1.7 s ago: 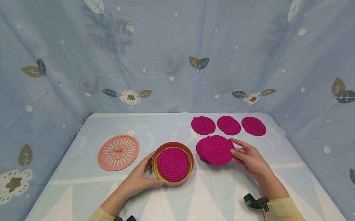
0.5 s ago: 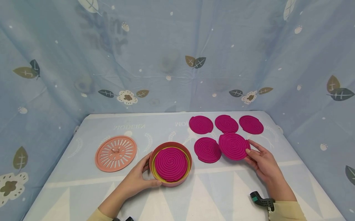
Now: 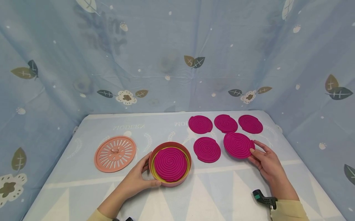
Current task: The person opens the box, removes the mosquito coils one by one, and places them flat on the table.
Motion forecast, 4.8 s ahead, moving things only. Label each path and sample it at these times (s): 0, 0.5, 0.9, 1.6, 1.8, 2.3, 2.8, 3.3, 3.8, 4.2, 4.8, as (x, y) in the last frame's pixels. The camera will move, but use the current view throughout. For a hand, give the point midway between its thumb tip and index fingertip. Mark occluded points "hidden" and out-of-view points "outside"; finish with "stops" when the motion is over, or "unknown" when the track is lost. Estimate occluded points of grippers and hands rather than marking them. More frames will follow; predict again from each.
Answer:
right hand: (251, 145) (252, 146) (252, 146) (255, 147) (257, 147) (258, 146) (257, 146) (259, 144) (246, 139) (226, 136) (203, 137)

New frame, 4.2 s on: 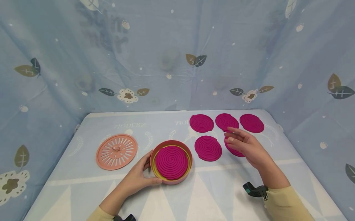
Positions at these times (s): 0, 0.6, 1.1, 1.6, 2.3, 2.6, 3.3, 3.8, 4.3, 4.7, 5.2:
right hand: (227, 135) (205, 135) (193, 138) (183, 143) (168, 147) (166, 149) (167, 149) (169, 145) (171, 147) (174, 147) (175, 152)

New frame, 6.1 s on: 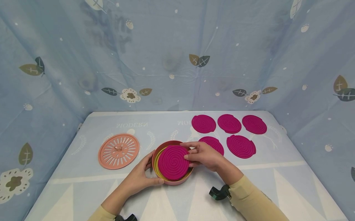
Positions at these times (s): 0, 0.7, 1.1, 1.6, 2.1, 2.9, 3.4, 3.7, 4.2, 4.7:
magenta spiral mosquito coil: (174, 162) (191, 152) (206, 148) (226, 142) (241, 142) (262, 141) (270, 143) (271, 144) stops
right hand: (181, 153) (199, 144) (216, 141) (237, 140) (253, 140) (274, 143) (283, 145) (283, 147) (284, 148) (292, 151)

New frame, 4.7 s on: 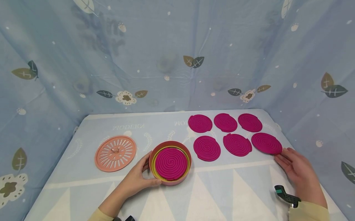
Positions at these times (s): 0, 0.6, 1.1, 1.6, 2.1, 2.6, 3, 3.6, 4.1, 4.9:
right hand: (286, 148) (290, 149) (290, 149) (287, 143) (260, 133) (233, 129) (213, 130) (196, 133) (183, 138) (166, 145)

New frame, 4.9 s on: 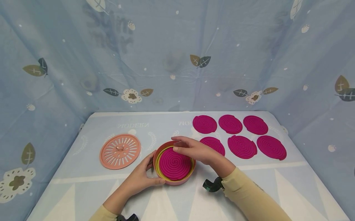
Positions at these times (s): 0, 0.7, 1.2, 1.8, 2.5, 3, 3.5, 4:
magenta spiral mosquito coil: (175, 163) (173, 164) (173, 164) (173, 164) (173, 164) (173, 163) (175, 157) (184, 155)
right hand: (171, 145) (170, 146) (172, 144) (176, 143) (179, 154) (180, 154) (184, 148) (194, 147)

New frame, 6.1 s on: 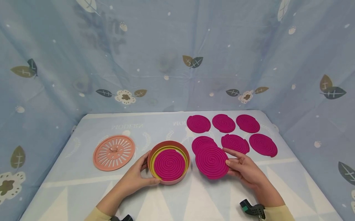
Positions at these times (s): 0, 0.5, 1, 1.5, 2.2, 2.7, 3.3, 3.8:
magenta spiral mosquito coil: (212, 162) (214, 168) (214, 174) (214, 179) (215, 181) stops
right hand: (224, 156) (224, 160) (223, 165) (222, 169) (227, 170) (229, 168) (229, 167) (233, 157)

